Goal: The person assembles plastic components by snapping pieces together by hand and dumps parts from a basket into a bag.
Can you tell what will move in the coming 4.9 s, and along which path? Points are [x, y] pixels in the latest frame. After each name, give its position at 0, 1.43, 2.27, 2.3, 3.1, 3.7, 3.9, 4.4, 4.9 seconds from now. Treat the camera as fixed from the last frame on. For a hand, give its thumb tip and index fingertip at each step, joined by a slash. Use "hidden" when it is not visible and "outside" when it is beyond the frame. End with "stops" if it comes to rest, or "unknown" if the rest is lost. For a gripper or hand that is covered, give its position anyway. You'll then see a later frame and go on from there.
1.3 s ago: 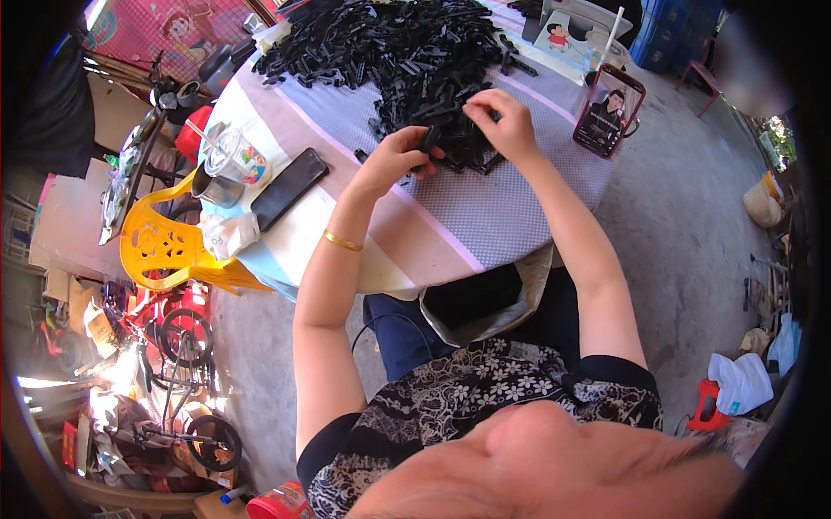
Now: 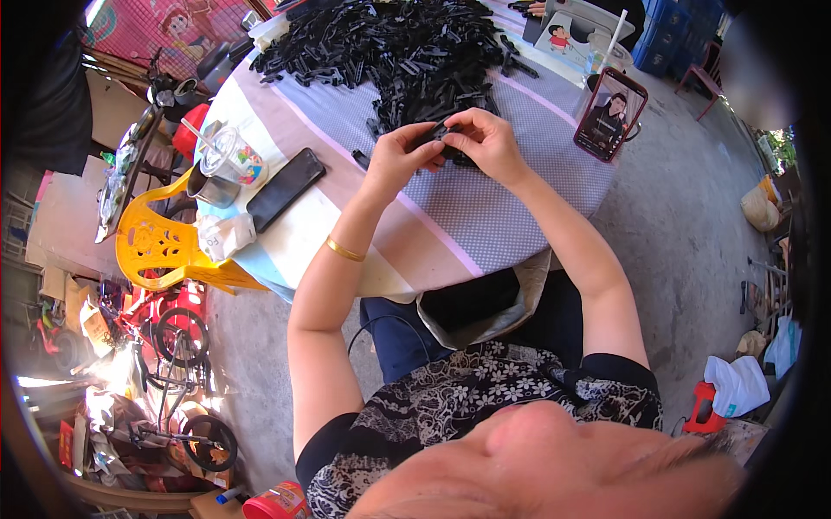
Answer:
black plastic clip assembly: [428, 135] [448, 137] hidden hidden [464, 213] stops
black plastic clip assembly: hidden hidden hidden hidden [440, 135] [447, 137] [450, 142] [446, 150] [473, 201]
left hand: [437, 141]/[437, 127] [436, 146]/[440, 124] [434, 141]/[427, 131] [433, 139]/[426, 130] [432, 132]/[439, 127] [431, 149]/[432, 134] [435, 153]/[437, 136] [443, 166]/[444, 151] [439, 156]/[434, 142]
right hand: [447, 138]/[448, 128] [451, 148]/[457, 129] [462, 164]/[463, 155] [461, 162]/[463, 154] [452, 140]/[449, 126] [449, 147]/[454, 115] [451, 158]/[450, 132] [457, 148]/[453, 131] [449, 167]/[449, 156]

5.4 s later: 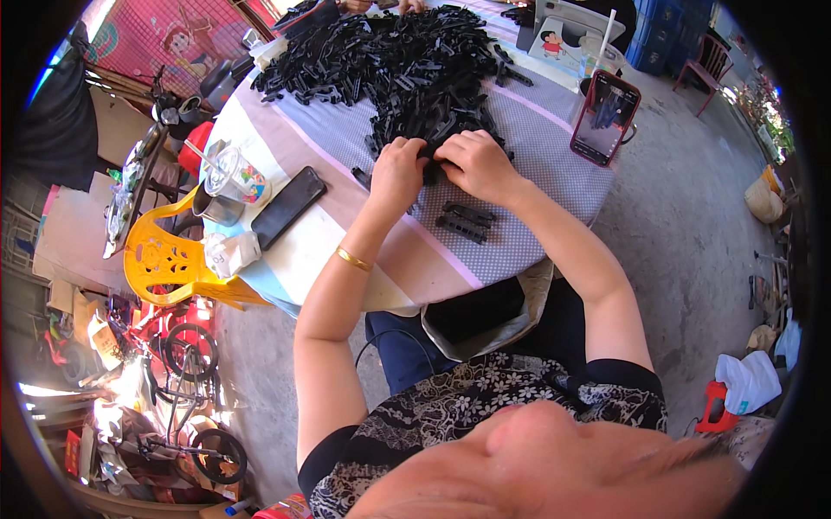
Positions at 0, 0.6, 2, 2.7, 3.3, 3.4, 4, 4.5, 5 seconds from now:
black plastic clip assembly: hidden [441, 153] [429, 154] [441, 150] [426, 160] [435, 204] [446, 250] stops
black plastic clip assembly: hidden hidden hidden hidden hidden hidden hidden [401, 149] [430, 149]
left hand: [426, 159]/[424, 147] [434, 166]/[429, 157] [438, 159]/[437, 139] [430, 160]/[429, 137] [415, 173]/[422, 151] [426, 210]/[440, 190] [436, 167]/[430, 154] [427, 161]/[414, 132] [431, 155]/[429, 138]
right hand: [446, 167]/[443, 156] [456, 130]/[455, 112] [445, 158]/[434, 135] [446, 162]/[447, 140] [442, 155]/[437, 148] [436, 179]/[431, 172] [460, 129]/[458, 120] [450, 143]/[451, 130] [446, 156]/[447, 143]

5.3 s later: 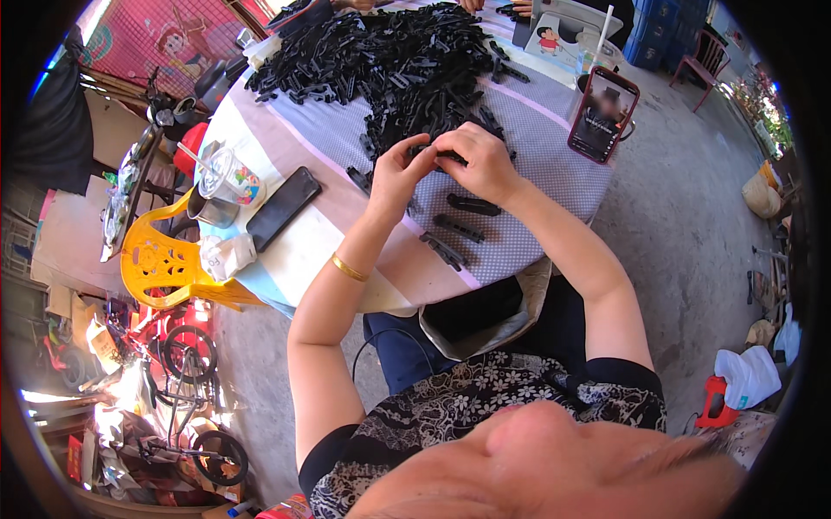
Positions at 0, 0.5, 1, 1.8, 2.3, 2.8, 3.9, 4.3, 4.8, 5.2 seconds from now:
black plastic clip assembly: [432, 153] [432, 149] [434, 147] [429, 153] [441, 158] [450, 244] stops
black plastic clip assembly: hidden hidden hidden hidden hidden hidden [414, 151] [412, 146] [424, 145] [435, 149]
left hand: [430, 153]/[428, 139] [423, 154]/[420, 138] [424, 158]/[421, 140] [430, 157]/[426, 138] [428, 167]/[427, 151] [436, 174]/[433, 166] [416, 143]/[412, 141] [404, 135]/[410, 134] [403, 133]/[419, 140] [422, 144]/[430, 139]
right hand: [442, 159]/[443, 147] [437, 163]/[437, 135] [440, 163]/[439, 139] [445, 157]/[448, 139] [452, 133]/[447, 127] [452, 162]/[454, 152] [438, 154]/[439, 131] [445, 153]/[444, 126] [449, 150]/[439, 125] [438, 156]/[436, 138]

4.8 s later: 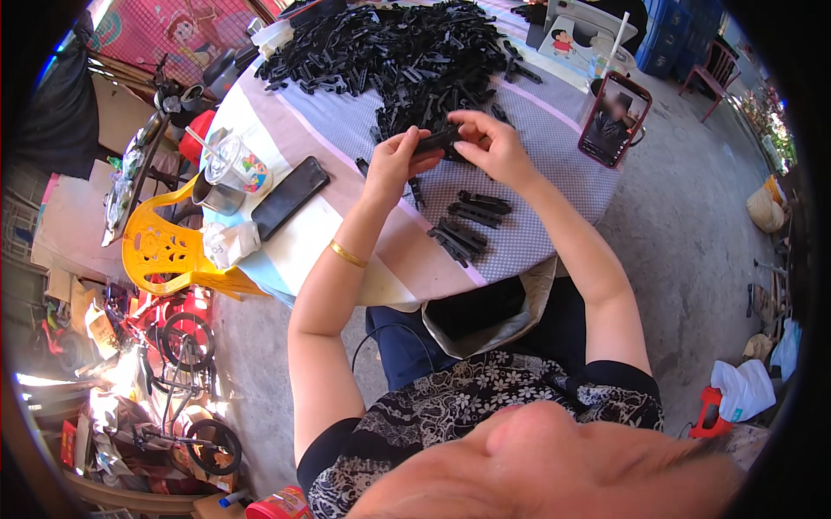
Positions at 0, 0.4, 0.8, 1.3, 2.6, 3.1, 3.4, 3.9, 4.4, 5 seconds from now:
black plastic clip assembly: [436, 140] [447, 144] [444, 146] [446, 142] [449, 213] stops
black plastic clip assembly: hidden hidden hidden hidden hidden hidden [387, 141] [424, 156] [443, 148] [447, 151]
left hand: [415, 126]/[431, 135] [434, 139]/[442, 134] [439, 144]/[442, 133] [436, 150]/[435, 131] [427, 177]/[404, 142] [400, 165]/[393, 153] [390, 146]/[384, 137] [429, 165]/[429, 143] [430, 160]/[432, 139] [439, 164]/[440, 145]
right hand: [461, 146]/[452, 120] [450, 151]/[449, 134] [451, 155]/[452, 139] [450, 157]/[453, 131] [444, 192]/[448, 192] [446, 169]/[445, 160] [445, 160]/[440, 151] [449, 155]/[444, 145] [447, 156]/[449, 126] [455, 160]/[457, 139]

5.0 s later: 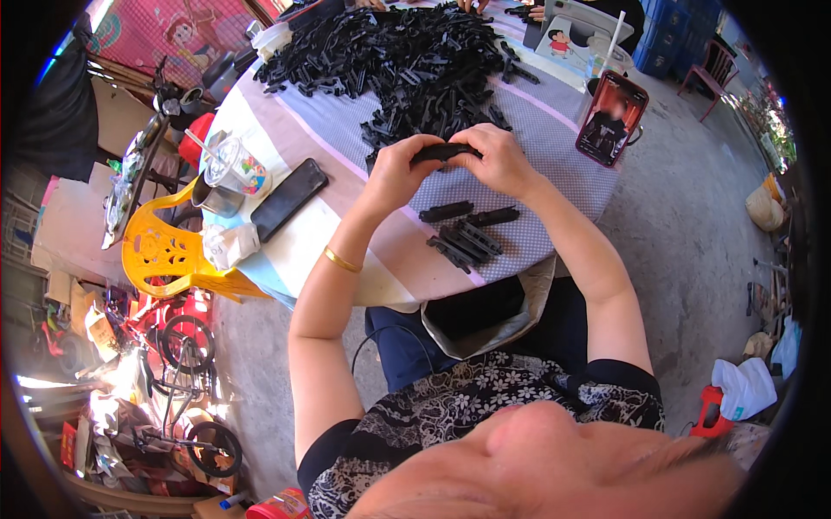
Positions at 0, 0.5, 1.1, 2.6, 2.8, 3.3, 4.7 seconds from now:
black plastic clip assembly: [444, 152] [463, 202] stops
black plastic clip assembly: hidden hidden [422, 135] [447, 145] [446, 149] hidden hidden
left hand: [436, 165]/[437, 146] [438, 179]/[447, 164] [418, 143]/[416, 126] [438, 155]/[437, 132] [436, 159]/[436, 138] [453, 177]/[445, 170] [412, 132]/[411, 125]
right hand: [452, 161]/[454, 140] [462, 153]/[461, 145] [451, 143]/[450, 136] [452, 158]/[455, 143] [451, 155]/[455, 139] [459, 161]/[465, 146] [458, 136]/[450, 126]

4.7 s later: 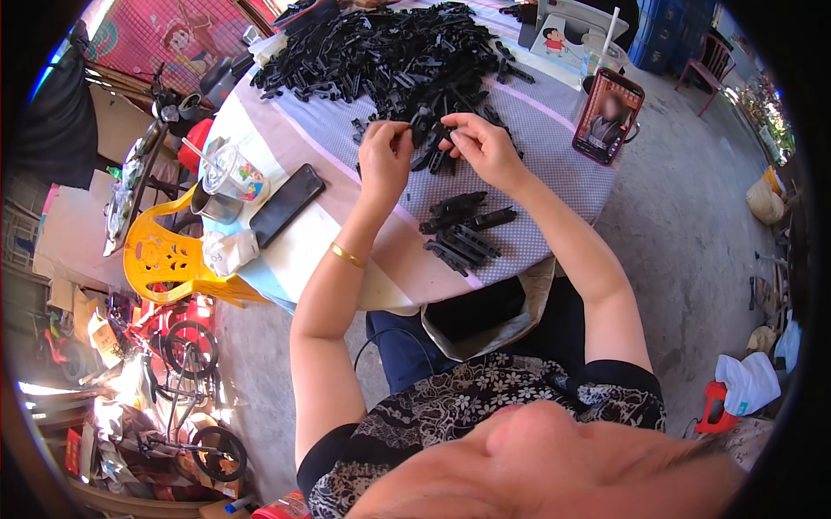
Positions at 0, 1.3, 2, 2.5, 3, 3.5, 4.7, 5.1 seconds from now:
black plastic clip assembly: [413, 131] [440, 154] [440, 155] [440, 153] [453, 184] stops
left hand: [406, 135]/[405, 129] [431, 166]/[434, 143] [434, 165]/[437, 146] [431, 161]/[435, 145] [439, 158]/[434, 152] [419, 155]/[423, 141] [432, 154]/[430, 130] [429, 158]/[434, 139]
right hand: [452, 138]/[444, 129] [446, 170]/[443, 144] [448, 167]/[450, 146] [448, 161]/[447, 144] [462, 162]/[449, 159] [450, 159]/[449, 150] [445, 158]/[445, 129] [445, 163]/[445, 140]

